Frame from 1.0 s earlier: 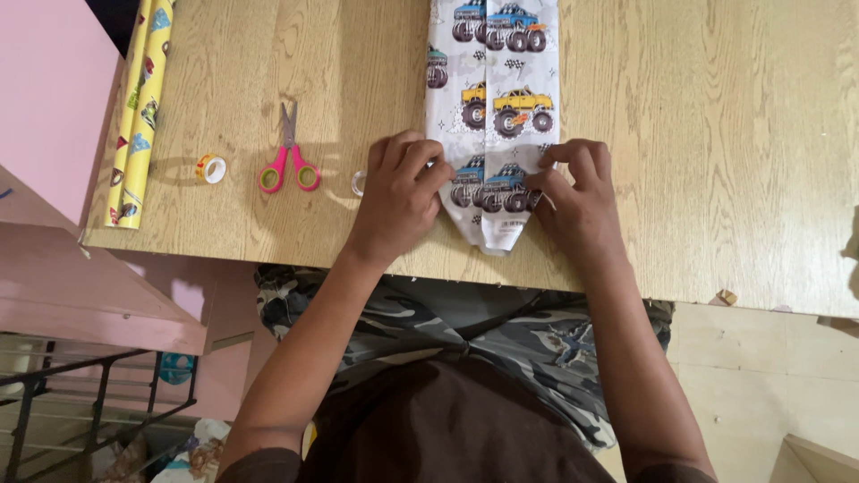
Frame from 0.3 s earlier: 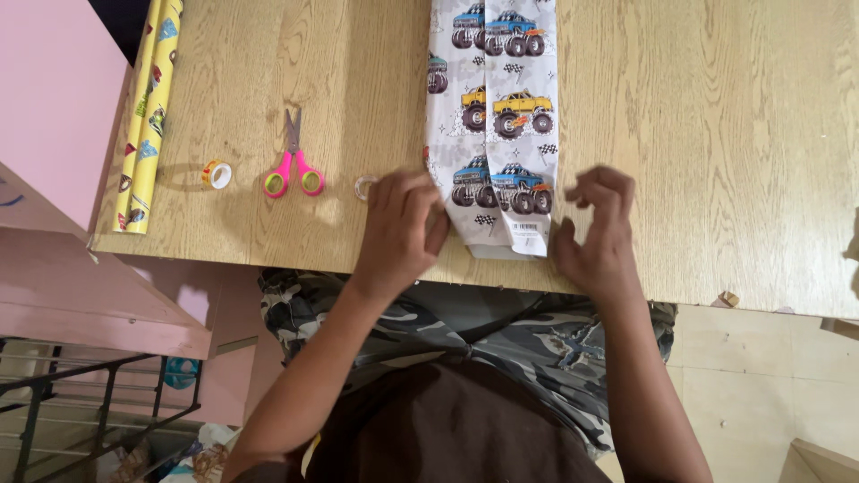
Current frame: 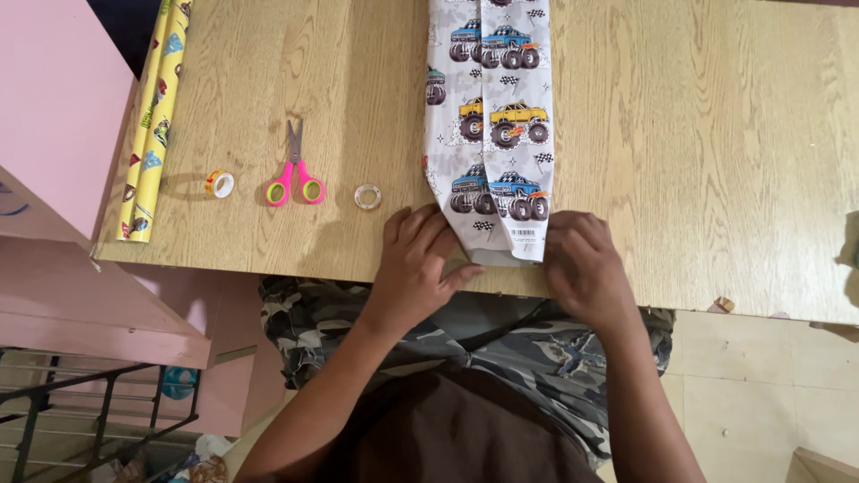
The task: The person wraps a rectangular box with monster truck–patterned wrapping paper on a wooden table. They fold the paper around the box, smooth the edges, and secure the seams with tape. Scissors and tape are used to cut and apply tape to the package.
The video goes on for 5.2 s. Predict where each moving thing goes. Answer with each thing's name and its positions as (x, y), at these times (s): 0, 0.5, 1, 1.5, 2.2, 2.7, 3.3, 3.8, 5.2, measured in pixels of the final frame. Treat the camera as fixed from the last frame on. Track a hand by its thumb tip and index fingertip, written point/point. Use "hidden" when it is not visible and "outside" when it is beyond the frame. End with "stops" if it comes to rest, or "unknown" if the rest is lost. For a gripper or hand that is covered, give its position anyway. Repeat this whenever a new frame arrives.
left hand: (479, 270)/(458, 234) (485, 271)/(474, 231) (483, 260)/(465, 224) (456, 247)/(437, 243) (463, 230)/(435, 223) (465, 243)/(434, 222) (430, 244)/(421, 244) (460, 246)/(442, 231) (412, 174)/(416, 131)
right hand: (554, 263)/(547, 243) (523, 266)/(517, 245) (497, 261)/(521, 225) (517, 254)/(537, 232) (533, 245)/(549, 241) (536, 252)/(546, 246) (529, 252)/(545, 254) (517, 257)/(533, 251) (530, 233)/(521, 206)

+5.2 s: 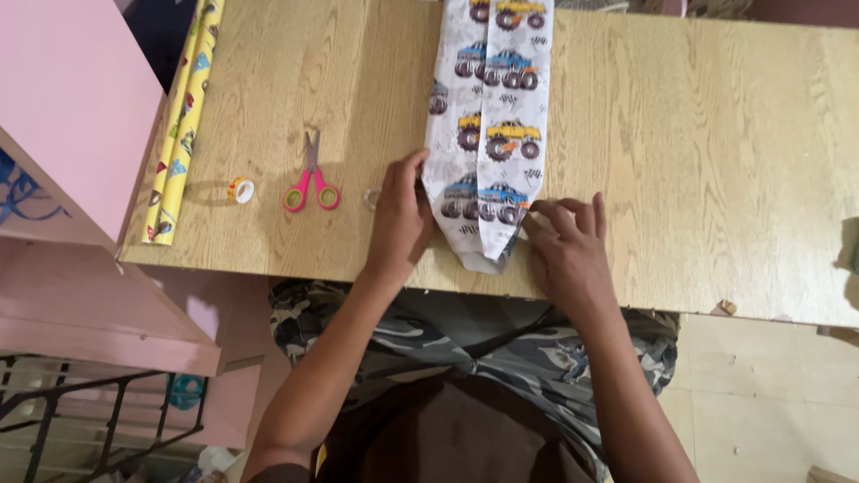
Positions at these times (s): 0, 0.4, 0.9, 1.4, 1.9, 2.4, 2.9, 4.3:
box wrapped in monster truck paper: (487, 126) (490, 128) (490, 125) (488, 127) (485, 126) (486, 125) (469, 126) (468, 127)
left hand: (420, 189)/(425, 149) (442, 211)/(447, 170) (449, 222)/(443, 184) (493, 280)/(536, 268) (474, 256)/(489, 237) (502, 261)/(509, 219) (454, 244)/(455, 232) (446, 261)/(458, 224)
right hand: (533, 244)/(523, 219) (527, 236)/(530, 221) (525, 238)/(524, 218) (530, 255)/(527, 232) (522, 257)/(511, 239) (526, 257)/(518, 240) (497, 212)/(494, 194) (497, 210)/(495, 206)

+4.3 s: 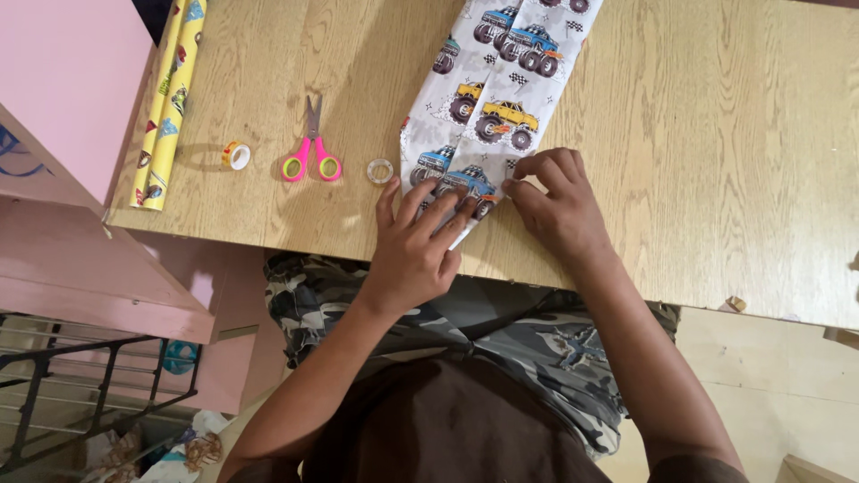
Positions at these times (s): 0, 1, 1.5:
left hand: (455, 243)/(471, 205) (434, 220)/(394, 160) (461, 245)/(424, 175)
right hand: (512, 192)/(511, 188) (496, 255)/(494, 235) (526, 254)/(522, 241)

